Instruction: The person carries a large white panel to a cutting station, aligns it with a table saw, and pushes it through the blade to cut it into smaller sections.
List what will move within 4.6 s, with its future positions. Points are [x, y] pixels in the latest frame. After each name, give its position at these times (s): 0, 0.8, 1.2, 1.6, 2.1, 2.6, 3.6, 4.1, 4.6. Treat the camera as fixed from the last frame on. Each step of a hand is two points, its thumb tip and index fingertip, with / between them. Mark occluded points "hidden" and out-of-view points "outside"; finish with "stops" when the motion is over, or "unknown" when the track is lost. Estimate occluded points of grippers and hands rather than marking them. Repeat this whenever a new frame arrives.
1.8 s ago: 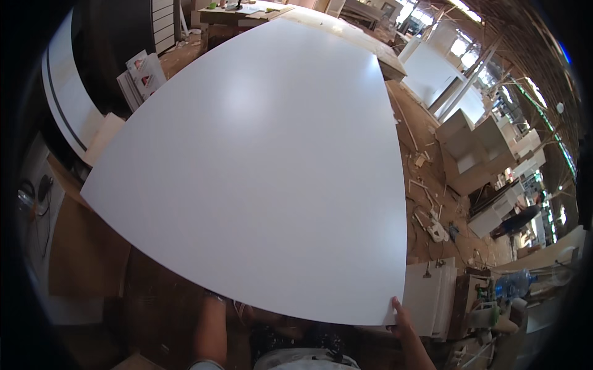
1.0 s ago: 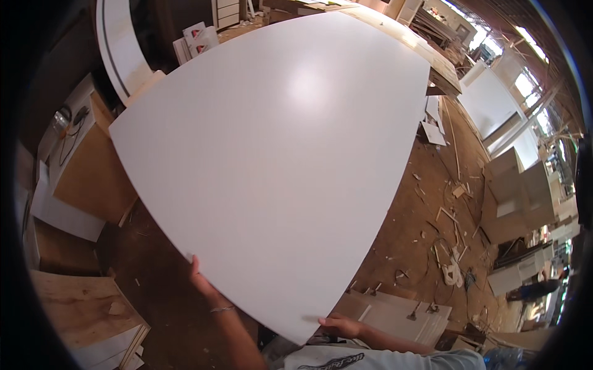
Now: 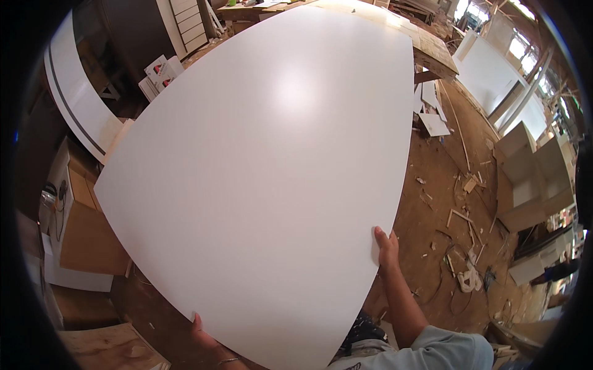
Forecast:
large white laminated panel: [269, 162] [291, 133] [291, 127] [289, 131] [296, 126] [296, 125] [305, 115] [313, 104] [324, 90]
left hand: [194, 315]/[201, 298] [211, 272]/[221, 257] [209, 259]/[219, 244] [210, 257]/[221, 242] [212, 253]/[224, 238] [214, 249]/[227, 234] [227, 228]/[238, 216] [243, 206]/[251, 197] [265, 172]/[271, 166]
right hand: [377, 228]/[376, 222] [385, 184]/[382, 183] [381, 173]/[379, 173] unknown

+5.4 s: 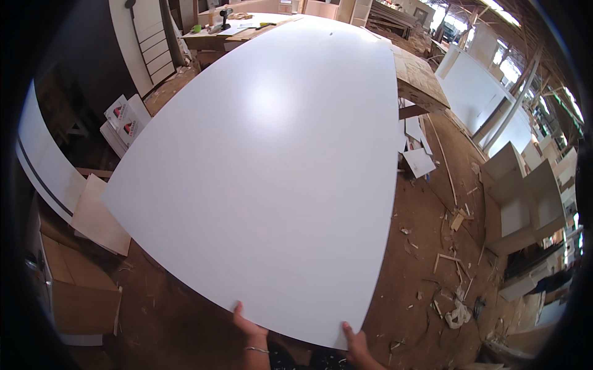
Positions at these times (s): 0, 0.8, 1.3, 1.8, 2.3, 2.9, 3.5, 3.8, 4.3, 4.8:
large white laminated panel: [271, 153] [272, 126] [292, 103] [302, 90] [313, 80] [317, 65] [320, 61] [321, 58] [327, 50] [333, 43]
left hand: [239, 302]/[248, 288] [153, 246]/[164, 236] [169, 219]/[179, 213] [189, 181]/[199, 177] [209, 150]/[217, 149] [236, 116]/[243, 116] [254, 96]/[258, 99] [262, 89]/[266, 91] [277, 75]/[280, 77] [288, 64]/[292, 66]
right hand: [346, 322]/[344, 321] [357, 314]/[367, 321] [369, 274]/[372, 292] [381, 230]/[380, 253] [387, 201]/[387, 215] [394, 161]/[395, 174] [396, 143]/[395, 154] [398, 133]/[398, 144] [398, 118]/[400, 129] [398, 105]/[401, 116]

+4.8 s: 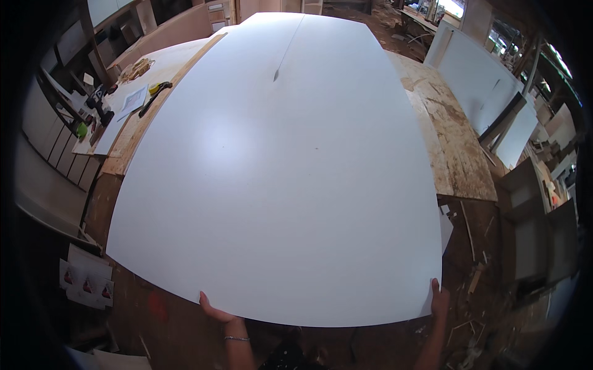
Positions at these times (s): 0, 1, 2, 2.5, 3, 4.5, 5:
large white laminated panel: [283, 134] [289, 91] [273, 106] [293, 74] [298, 62] [306, 64] [303, 56]
left hand: [200, 293]/[210, 272] [221, 189]/[232, 184] [172, 182]/[168, 173] [183, 148]/[180, 140] [202, 116]/[197, 111] [204, 103]/[203, 100] [219, 81]/[216, 80]
right hand: [433, 280]/[434, 286] [429, 192]/[437, 202] [317, 224]/[325, 194] [319, 188]/[333, 163] [323, 146]/[332, 125] [332, 117]/[338, 107] [334, 93]/[338, 85]

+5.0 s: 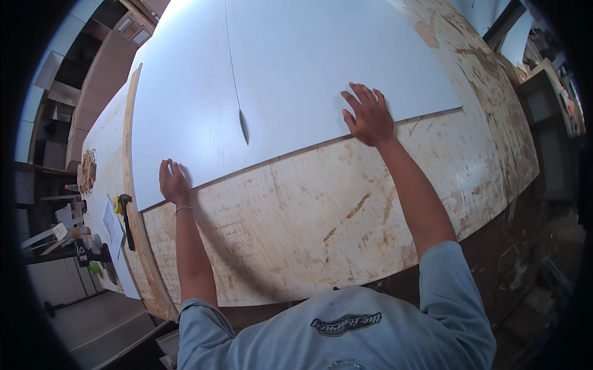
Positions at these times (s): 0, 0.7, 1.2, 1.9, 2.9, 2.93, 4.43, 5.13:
large white laminated panel: [264, 60] [185, 54] [166, 44] [139, 32] [138, 199] [138, 197] [165, 277] outside
long white cut board: hidden [303, 28] [279, 1] outside [415, 37] [418, 37] [359, 331] [359, 331]
left hand: [173, 164]/[169, 161] [176, 110]/[171, 110] [174, 100]/[162, 82] [118, 94]/[120, 87] [176, 328]/[166, 318] [177, 326]/[167, 316] [176, 335]/[173, 328] unknown
right hand: [347, 111]/[347, 93] [350, 56]/[346, 43] [362, 35]/[349, 13] outside [508, 186]/[507, 165] [504, 187]/[504, 166] [282, 342]/[295, 339] outside

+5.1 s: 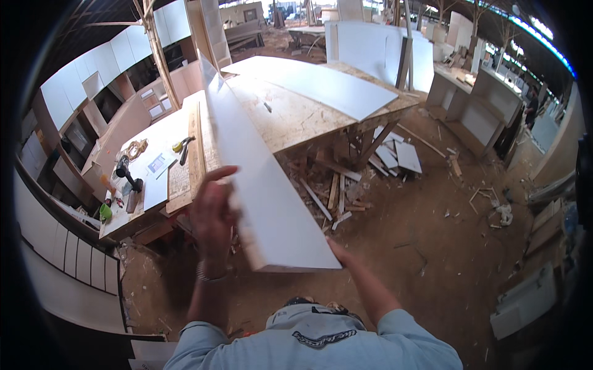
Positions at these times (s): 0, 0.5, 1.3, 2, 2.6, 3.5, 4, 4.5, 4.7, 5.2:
large white laminated panel: [250, 166] [280, 156] outside [406, 332] [354, 255] [340, 224] [344, 259] [419, 251] [474, 281] hidden
left hand: [217, 181]/[233, 170] [288, 106]/[294, 116] [497, 325]/[469, 329] [455, 357]/[441, 362] [377, 327]/[376, 315] [298, 203]/[303, 204] [335, 172]/[336, 176] [360, 133]/[362, 133] [374, 123]/[380, 120] [523, 228]/[523, 216]
right hand: [327, 234]/[316, 242] [337, 257]/[322, 270] outside outside [415, 357]/[417, 353] [365, 257]/[372, 248] [332, 219]/[343, 221] [447, 265]/[458, 275] [509, 327]/[510, 333] unknown

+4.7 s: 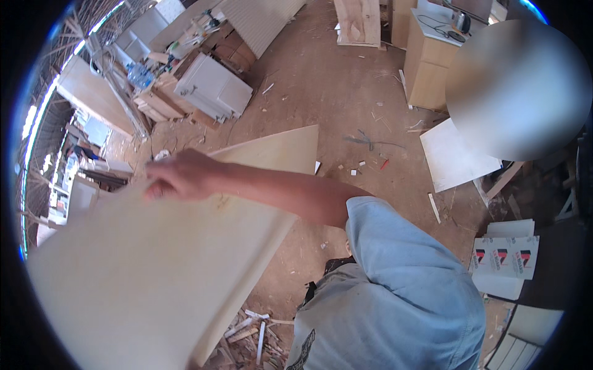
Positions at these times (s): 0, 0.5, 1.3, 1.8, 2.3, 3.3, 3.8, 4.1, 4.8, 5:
large white laminated panel: [162, 264] [299, 89] [551, 116] hidden hidden hidden hidden hidden hidden hidden
left hand: outside/[156, 367] [113, 228]/[113, 220] outside unknown
right hand: [151, 199]/[159, 178] [263, 44]/[274, 46] unknown

